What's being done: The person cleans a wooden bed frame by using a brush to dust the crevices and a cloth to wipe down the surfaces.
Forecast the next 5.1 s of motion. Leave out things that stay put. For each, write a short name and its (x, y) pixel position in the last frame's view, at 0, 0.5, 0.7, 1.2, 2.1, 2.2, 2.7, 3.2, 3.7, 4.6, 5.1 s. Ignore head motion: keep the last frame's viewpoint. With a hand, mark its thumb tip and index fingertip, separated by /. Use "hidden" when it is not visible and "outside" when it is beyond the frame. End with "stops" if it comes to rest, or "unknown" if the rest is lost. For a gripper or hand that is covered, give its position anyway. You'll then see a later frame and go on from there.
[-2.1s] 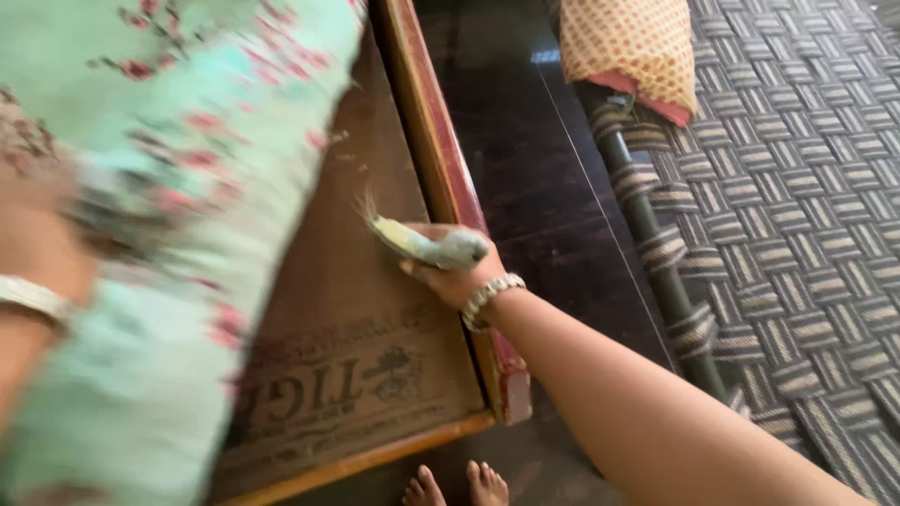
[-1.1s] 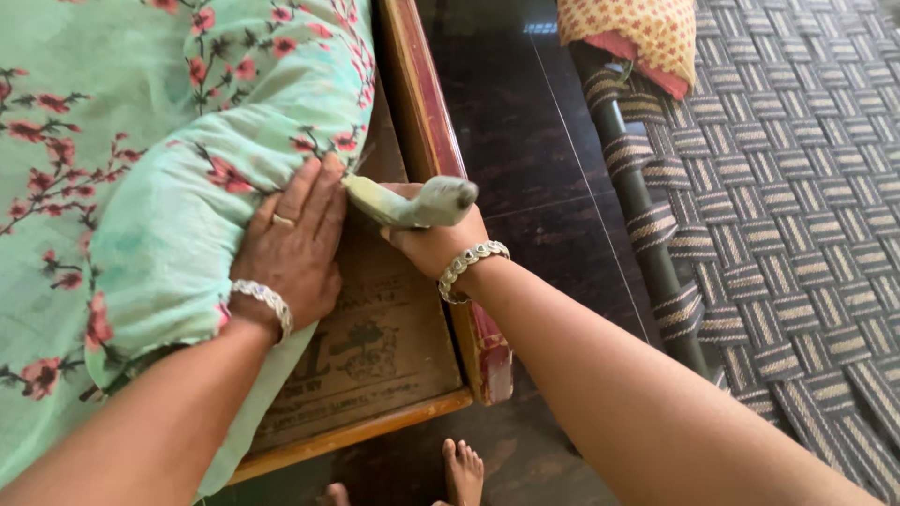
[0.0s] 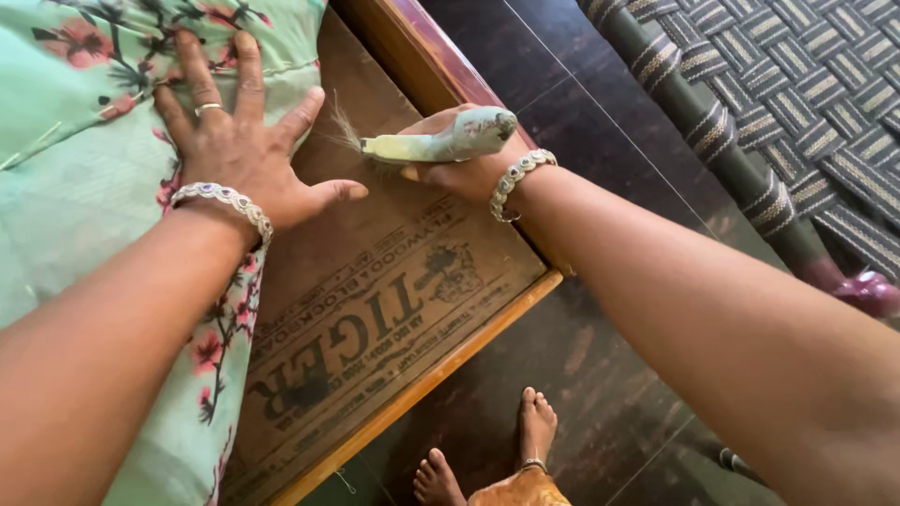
pale green paintbrush: (422, 145) (413, 161) (405, 166) (369, 177) (396, 146) (389, 173) (390, 184) (387, 126) (394, 122) (400, 94) (408, 98)
mattress with green floral sheet: (112, 183) (80, 197) (94, 182) (256, 129) (231, 114) (227, 118) (234, 81) stops
left hand: (363, 199)/(321, 93) (376, 181)/(351, 94) (371, 189)/(352, 98) (362, 209)/(360, 100) (386, 160)/(363, 42) (378, 147)/(382, 54) (406, 210)/(407, 109) (375, 141)/(387, 77) (388, 143)/(395, 98) (390, 115)/(389, 76) (399, 145)/(389, 117)
right hand: (406, 179)/(396, 149) (399, 186)/(391, 152) (389, 194)/(380, 158) (395, 193)/(373, 159) (387, 173)/(378, 96) (396, 189)/(381, 131) (404, 200)/(391, 165) (361, 136)/(382, 111) (376, 129)/(386, 121) (371, 103)/(384, 90) (373, 120)/(396, 124)

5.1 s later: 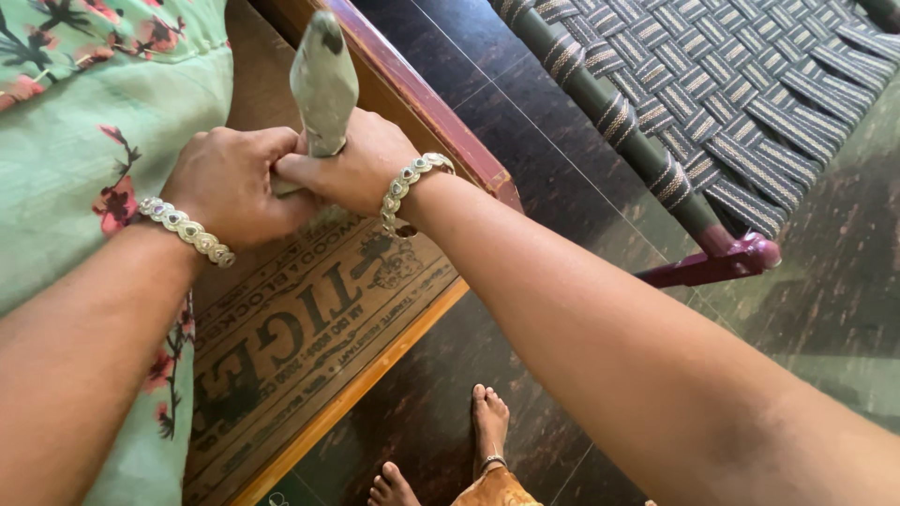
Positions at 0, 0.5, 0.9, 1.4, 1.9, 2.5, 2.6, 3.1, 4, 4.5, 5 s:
pale green paintbrush: (321, 143) (332, 143) (319, 132) (320, 133) (299, 68) (274, 69) (265, 63) outside outside outside outside
mattress with green floral sheet: (87, 157) (87, 157) (87, 157) (87, 157) (87, 157) (87, 157) (87, 157) outside outside outside outside
left hand: (317, 190)/(304, 162) (321, 182)/(301, 143) (320, 182)/(297, 164) (314, 177)/(298, 144) (317, 127)/(297, 96) (302, 151)/(268, 131) (299, 151)/(273, 121) (353, 56)/outside (354, 41)/outside (368, 62)/outside (373, 72)/outside
right hand: (284, 168)/(311, 169) (294, 155)/(315, 154) (291, 152)/(323, 150) (290, 153)/(313, 142) (265, 88)/(306, 95) (241, 103)/(303, 109) (234, 94)/(299, 108) outside outside (303, 23)/(313, 4) (304, 26)/outside

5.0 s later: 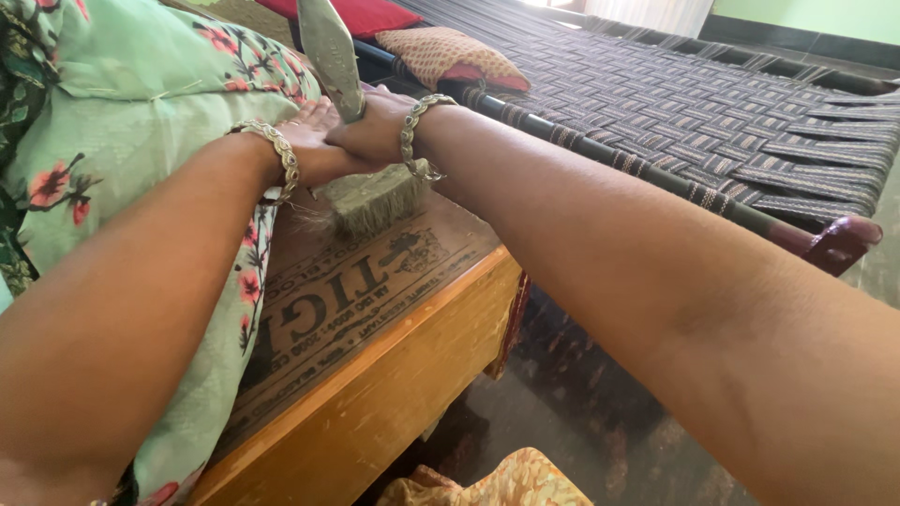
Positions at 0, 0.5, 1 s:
pale green paintbrush: (352, 112) (315, 110) (315, 113)
mattress with green floral sheet: (124, 149) (109, 137) (107, 112)
left hand: (380, 169)/(353, 102) (352, 178)/(306, 69) (343, 171)/(312, 77)
right hand: (333, 141)/(333, 124) (295, 130)/(319, 39) (294, 125)/(320, 42)

